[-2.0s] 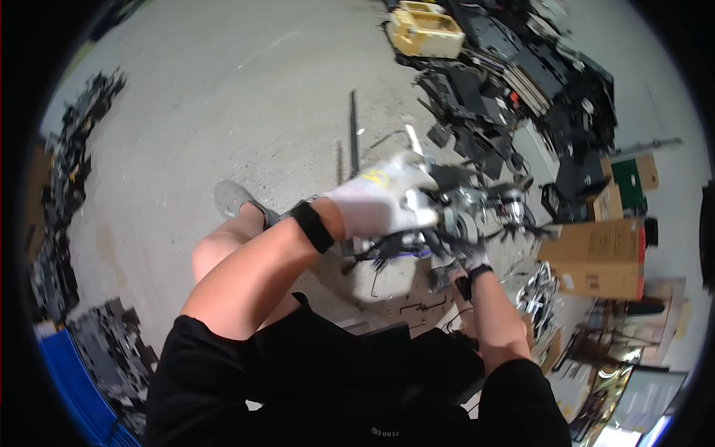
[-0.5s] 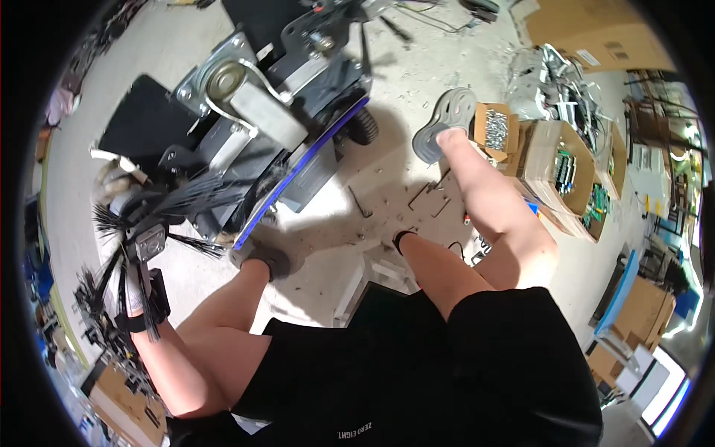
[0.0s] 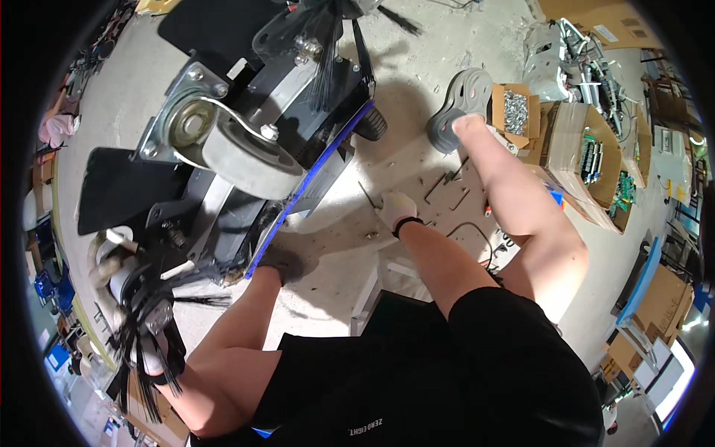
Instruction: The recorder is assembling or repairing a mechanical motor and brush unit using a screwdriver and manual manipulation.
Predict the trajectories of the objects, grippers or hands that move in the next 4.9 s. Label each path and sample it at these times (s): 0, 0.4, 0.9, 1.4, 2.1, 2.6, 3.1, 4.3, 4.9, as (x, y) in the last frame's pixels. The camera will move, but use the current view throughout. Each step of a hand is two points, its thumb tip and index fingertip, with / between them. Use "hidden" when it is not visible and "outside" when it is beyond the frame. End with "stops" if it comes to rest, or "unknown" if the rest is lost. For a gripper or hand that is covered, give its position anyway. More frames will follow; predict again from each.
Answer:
sweeper robot chassis with motors and brushes: (248, 151) (243, 158) (243, 173) (222, 283) (215, 271) (210, 234) (211, 227) (197, 276) (224, 245)
black L-shaped hex key: (370, 198) (365, 194) (348, 252) outside (222, 381) (198, 312) (202, 293) (186, 383) hidden
left hand: (117, 285)/(120, 257) (120, 290)/(124, 252) (135, 239)/(130, 218) (160, 289)/(147, 237) (144, 273)/(132, 209) (131, 238)/(127, 175) (128, 233)/(122, 168) (139, 275)/(125, 222) (164, 251)/(145, 231)
right hand: (384, 208)/(388, 203) (372, 211)/(379, 204) (356, 206)/(350, 198) (278, 353)/(266, 331) (260, 314)/(264, 316) (210, 265)/(235, 291) (209, 260)/(214, 283) (208, 274)/(227, 300) (224, 253)/(235, 276)

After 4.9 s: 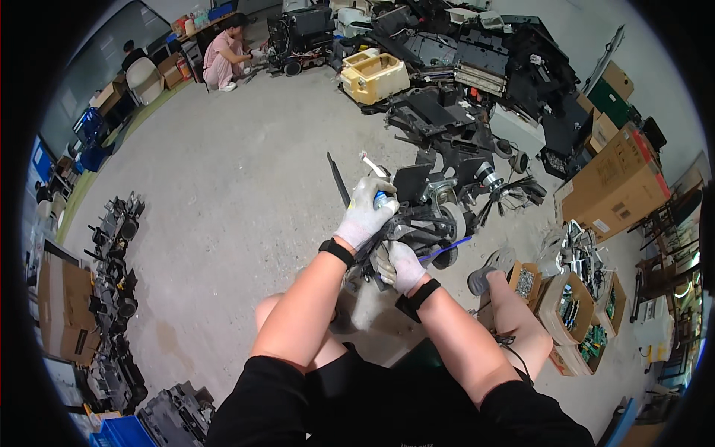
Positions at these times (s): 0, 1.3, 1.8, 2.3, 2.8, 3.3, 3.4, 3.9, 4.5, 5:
sweeper robot chassis with motors and brushes: (427, 221) (419, 225) (398, 223) (365, 213) (355, 201) (399, 231) (402, 222) (420, 219) (413, 212) (414, 217)
red and yellow screwdriver: hidden hidden (528, 364) (528, 364) (507, 380) (527, 395) (542, 369) (480, 290) (436, 285) (437, 289)
left hand: (390, 203)/(387, 189) (347, 218)/(359, 196) (334, 184)/(329, 176) (309, 193)/(300, 183) (320, 204)/(313, 192) (338, 222)/(334, 206) (336, 207)/(334, 188) (366, 205)/(379, 179) (375, 215)/(387, 182) (371, 211)/(389, 183)
right hand: (383, 239)/(381, 253) (612, 272)/(593, 269) (587, 354)/(579, 358) (490, 354)/(492, 356) (491, 387)/(495, 391) (523, 388)/(518, 396) (542, 360)/(537, 364) (459, 244)/(448, 245) (402, 234)/(399, 258) (388, 250)/(390, 261)

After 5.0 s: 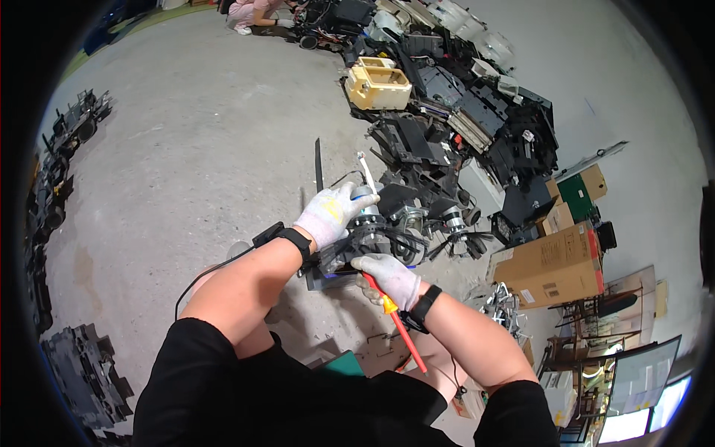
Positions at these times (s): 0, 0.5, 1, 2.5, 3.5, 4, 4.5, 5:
red and yellow screwdriver: (392, 312) (394, 315) (384, 317) (364, 315) (349, 305) stops
left hand: (346, 217)/(375, 198) (348, 219)/(372, 200) (347, 221)/(376, 197) (333, 205)/(348, 185) (341, 218)/(356, 193) (340, 216)/(357, 194) stops
right hand: (355, 261)/(351, 272) (351, 272)/(353, 276) (360, 259)/(363, 273) (331, 311)/(335, 306) (356, 260)/(349, 275) (352, 259)/(334, 272) (341, 265)/(329, 269) (345, 258)/(337, 248)

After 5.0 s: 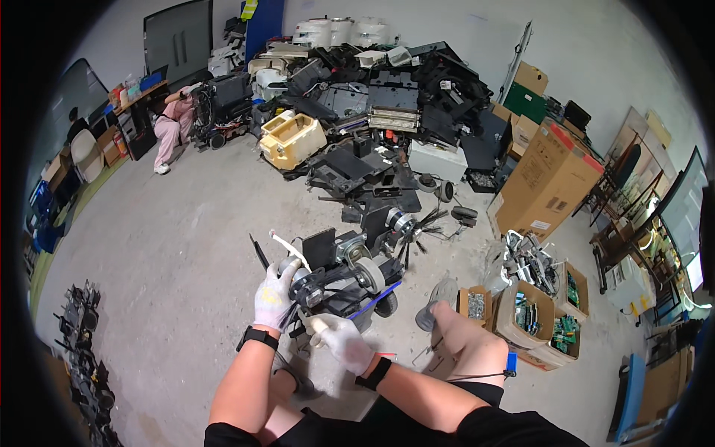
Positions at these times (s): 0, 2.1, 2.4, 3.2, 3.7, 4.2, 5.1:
black L-shaped hex key: (306, 317) (306, 328) (325, 313) (319, 315) (307, 317) (301, 319) (295, 315)
left hand: (296, 290)/(297, 262) (295, 294)/(286, 263) (292, 291)/(285, 264) (296, 287)/(283, 261) (296, 291)/(285, 280) (289, 291)/(286, 283) (281, 301)/(277, 287)
right hand: (313, 324)/(306, 318) (317, 344)/(309, 327) (332, 328)/(330, 310) (328, 337)/(320, 317) (325, 336)/(308, 318) (316, 327)/(304, 326) (296, 338)/(286, 326)

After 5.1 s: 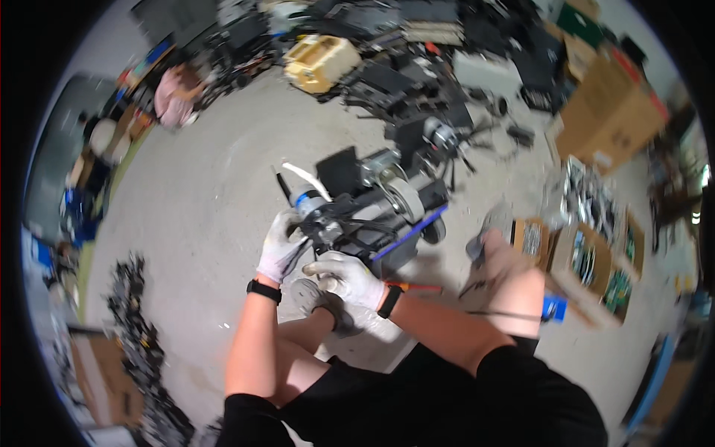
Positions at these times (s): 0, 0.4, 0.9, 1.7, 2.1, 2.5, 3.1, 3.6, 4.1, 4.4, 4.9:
black L-shaped hex key: (315, 256) (315, 242) (316, 239) (319, 246) (322, 246) (323, 244) (301, 255) (324, 244) (315, 249) (304, 250) (320, 248)
left hand: (306, 237)/(300, 222) (289, 229)/(282, 213) (295, 227)/(289, 210) (290, 231)/(285, 219) (284, 235)/(284, 223) (283, 234)/(283, 224) (281, 236)/(278, 225) stops
right hand: (316, 284)/(306, 270) (303, 281)/(304, 272) (318, 262)/(312, 247) (327, 267)/(329, 256) (327, 266)/(328, 254) (328, 266)/(329, 254) (305, 294)/(290, 271) (325, 257)/(313, 266) (321, 283)/(308, 256) (308, 293)/(295, 267) (320, 278)/(316, 265)

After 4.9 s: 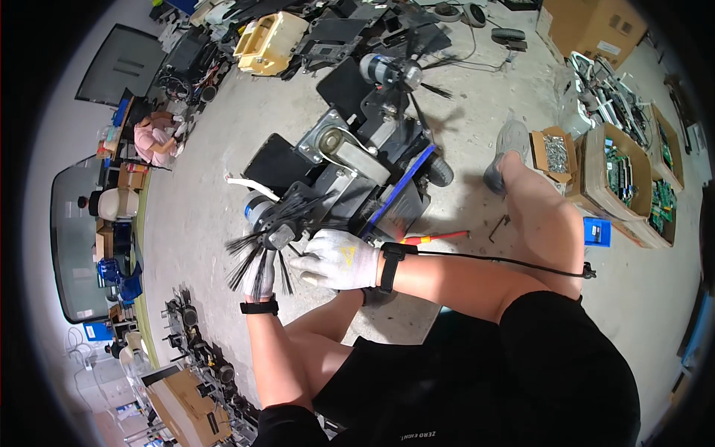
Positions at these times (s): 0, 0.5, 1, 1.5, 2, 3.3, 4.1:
black L-shaped hex key: (295, 250) (294, 238) (330, 215) (302, 232) (319, 216) (295, 249) (360, 238)
left hand: (268, 243)/(262, 228) (260, 229)/(257, 221) (276, 229)/(269, 217) (277, 212)/(272, 205) (266, 217)/(260, 207) (283, 241)/(281, 235) (290, 236)/(298, 227)
right hand: (304, 281)/(297, 270) (314, 251)/(307, 237) (345, 226)/(335, 217) (336, 259)/(325, 243) (335, 227)/(325, 215) (313, 264)/(298, 246) (373, 251)/(366, 228)

